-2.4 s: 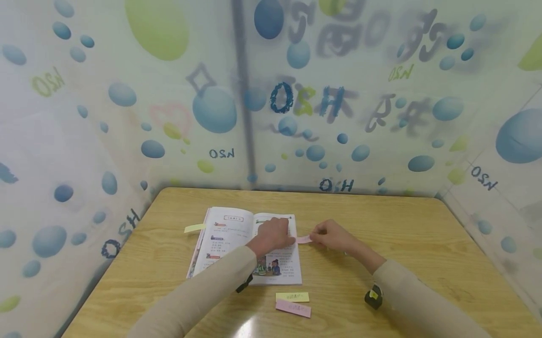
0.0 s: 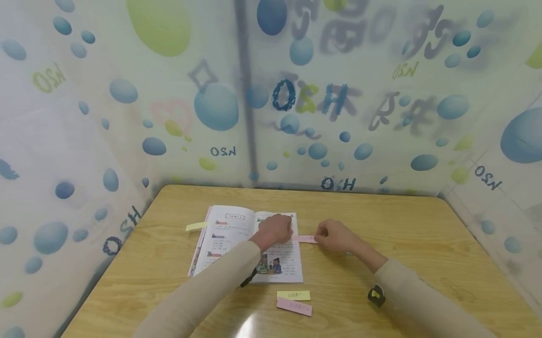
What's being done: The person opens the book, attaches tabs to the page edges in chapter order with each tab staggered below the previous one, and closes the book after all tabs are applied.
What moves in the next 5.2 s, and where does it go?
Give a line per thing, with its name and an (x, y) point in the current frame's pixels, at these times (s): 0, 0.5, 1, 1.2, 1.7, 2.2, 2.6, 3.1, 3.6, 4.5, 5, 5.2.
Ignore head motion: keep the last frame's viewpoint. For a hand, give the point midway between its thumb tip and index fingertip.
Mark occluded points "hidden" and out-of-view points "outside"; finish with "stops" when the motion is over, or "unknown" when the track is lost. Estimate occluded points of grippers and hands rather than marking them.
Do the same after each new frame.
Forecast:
pink paper tab: (306, 238) (305, 238) (307, 239) (307, 239) (307, 239) (307, 239) (307, 239) (307, 236) (311, 233) (297, 216) (260, 202) (243, 201)
left hand: (285, 233) (271, 244) (246, 262) (244, 263) (244, 262) (244, 263) (243, 263) (252, 264) (273, 264) (258, 251) (240, 238) (230, 240)
right hand: (312, 240) (307, 239) (288, 273) (288, 275) (290, 275) (290, 274) (290, 271) (289, 266) (288, 261) (300, 259) (297, 269) (293, 271)

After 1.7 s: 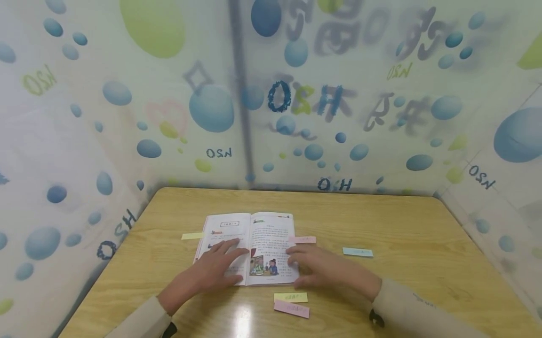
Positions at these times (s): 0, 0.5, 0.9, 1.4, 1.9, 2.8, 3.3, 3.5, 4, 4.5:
pink paper tab: (303, 239) (303, 239) (303, 239) (304, 238) (308, 234) (293, 217) (256, 204) (239, 203) (200, 223) (193, 240)
left hand: (240, 265) (240, 266) (240, 266) (249, 267) (269, 266) (254, 253) (236, 240) (226, 242) (230, 252) (246, 255)
right hand: (287, 276) (287, 276) (287, 272) (286, 267) (285, 262) (297, 261) (294, 271) (290, 273) (283, 272) (281, 275)

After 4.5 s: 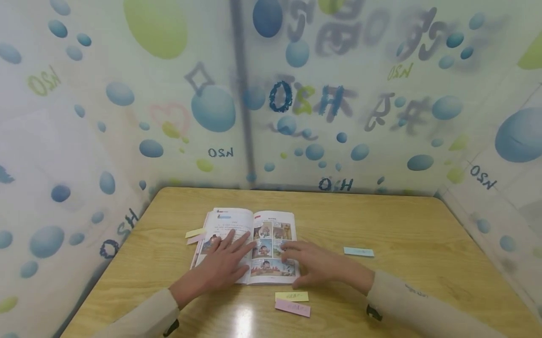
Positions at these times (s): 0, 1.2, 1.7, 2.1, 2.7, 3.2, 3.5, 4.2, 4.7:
right hand: (282, 274) (287, 271) (288, 272) (288, 272) (291, 269) (290, 259) (291, 256) (296, 248) (294, 261)

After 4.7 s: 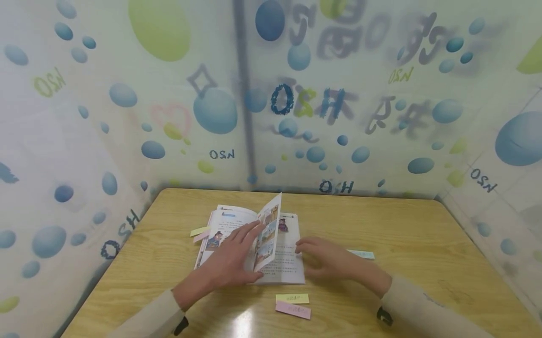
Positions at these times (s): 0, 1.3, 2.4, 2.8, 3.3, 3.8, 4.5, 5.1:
left hand: (259, 250) (232, 236) (252, 240) (253, 231) (253, 224) (253, 223) (252, 226) (252, 229)
right hand: (295, 263) (283, 270) (281, 275) (281, 275) (280, 275) stops

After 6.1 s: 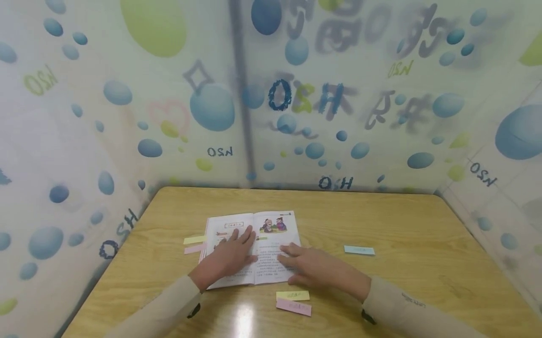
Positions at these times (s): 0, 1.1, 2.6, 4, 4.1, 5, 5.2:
left hand: (251, 246) (254, 255) (251, 272) (249, 280) (251, 276) (259, 262) (259, 263)

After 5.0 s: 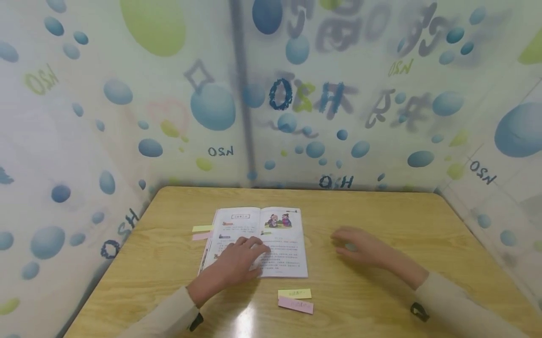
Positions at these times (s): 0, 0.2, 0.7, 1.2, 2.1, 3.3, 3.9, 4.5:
light blue paper tab: (351, 247) (351, 247) (359, 248) (359, 248) (360, 248) (339, 241) (324, 240) (312, 242)
left hand: (261, 261) (261, 261) (261, 261) (261, 262) (262, 262) (261, 262) (261, 262) (268, 253)
right hand: (329, 245) (339, 243) (355, 248) (357, 251) (358, 251) (337, 243) (323, 242) (309, 244)

